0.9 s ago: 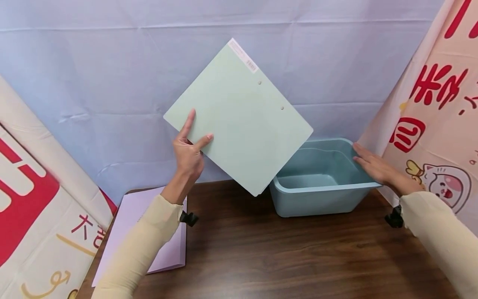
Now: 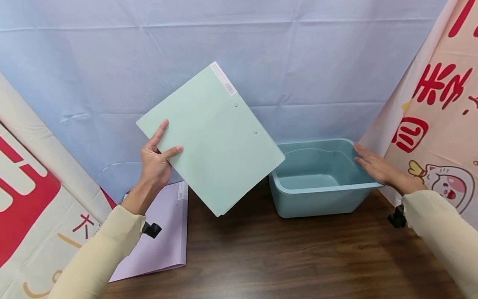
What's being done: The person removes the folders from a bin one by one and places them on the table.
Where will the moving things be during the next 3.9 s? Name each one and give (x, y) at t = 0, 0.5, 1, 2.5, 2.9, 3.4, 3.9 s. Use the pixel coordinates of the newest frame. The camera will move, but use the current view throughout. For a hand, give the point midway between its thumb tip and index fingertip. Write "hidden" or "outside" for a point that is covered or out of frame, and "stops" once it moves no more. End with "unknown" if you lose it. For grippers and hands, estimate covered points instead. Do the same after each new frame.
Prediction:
mint green folder: (212, 140) (206, 154) (203, 169) (224, 202) (229, 206) (230, 210) (231, 214)
left hand: (180, 134) (175, 142) (175, 150) (207, 176) (213, 179) (216, 183) (216, 187)

